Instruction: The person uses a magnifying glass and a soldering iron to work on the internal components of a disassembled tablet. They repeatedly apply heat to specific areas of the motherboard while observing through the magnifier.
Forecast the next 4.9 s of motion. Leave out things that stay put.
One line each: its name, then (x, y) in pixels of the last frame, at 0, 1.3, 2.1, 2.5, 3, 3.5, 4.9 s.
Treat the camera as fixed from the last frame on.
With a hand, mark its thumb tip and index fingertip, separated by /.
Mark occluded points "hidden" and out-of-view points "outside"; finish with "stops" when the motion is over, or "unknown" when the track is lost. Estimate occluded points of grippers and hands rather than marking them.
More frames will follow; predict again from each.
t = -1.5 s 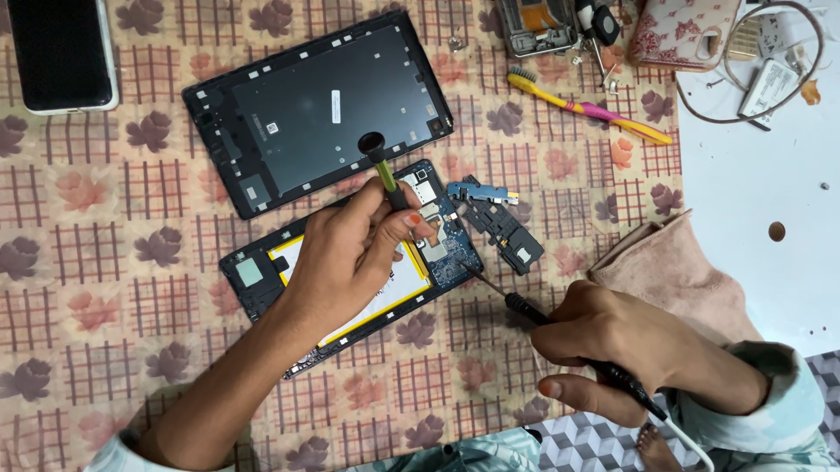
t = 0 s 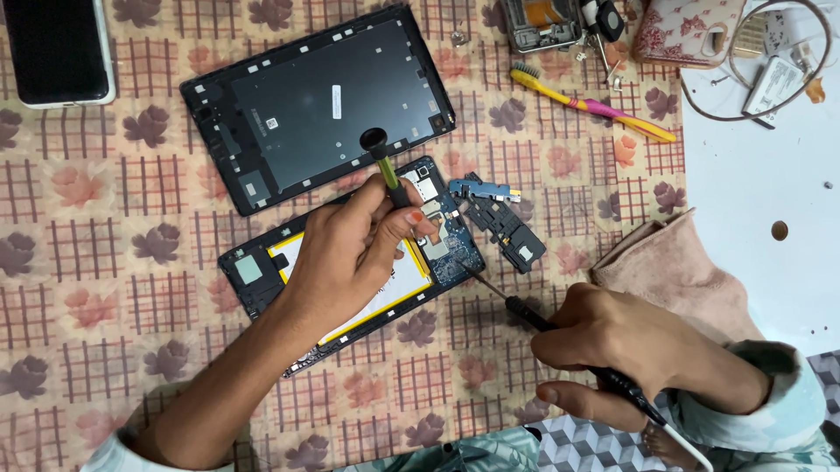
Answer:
right hand: (550, 389)/(579, 376) (544, 385)/(577, 375) (549, 378)/(582, 372) (552, 373)/(583, 369) (556, 372)/(588, 370) stops

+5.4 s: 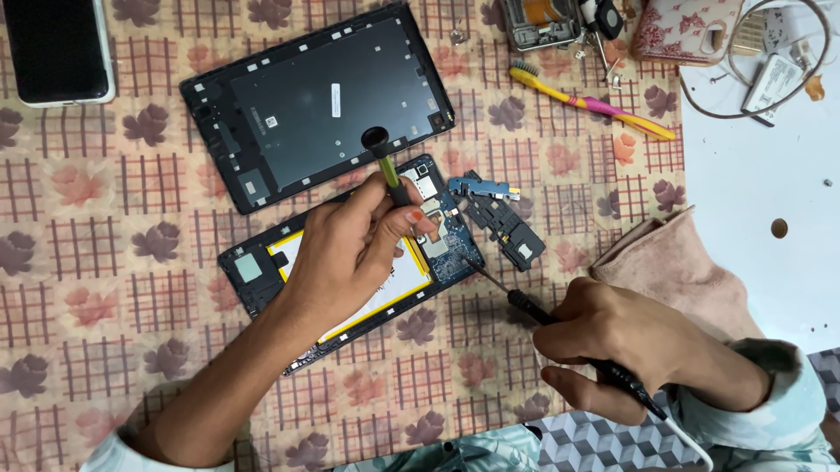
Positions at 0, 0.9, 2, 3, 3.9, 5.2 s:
right hand: (560, 372)/(588, 370) (573, 376)/(577, 374) (567, 375)/(575, 375) (573, 371)/(584, 373) (583, 381)/(584, 378) (581, 375)/(586, 376)

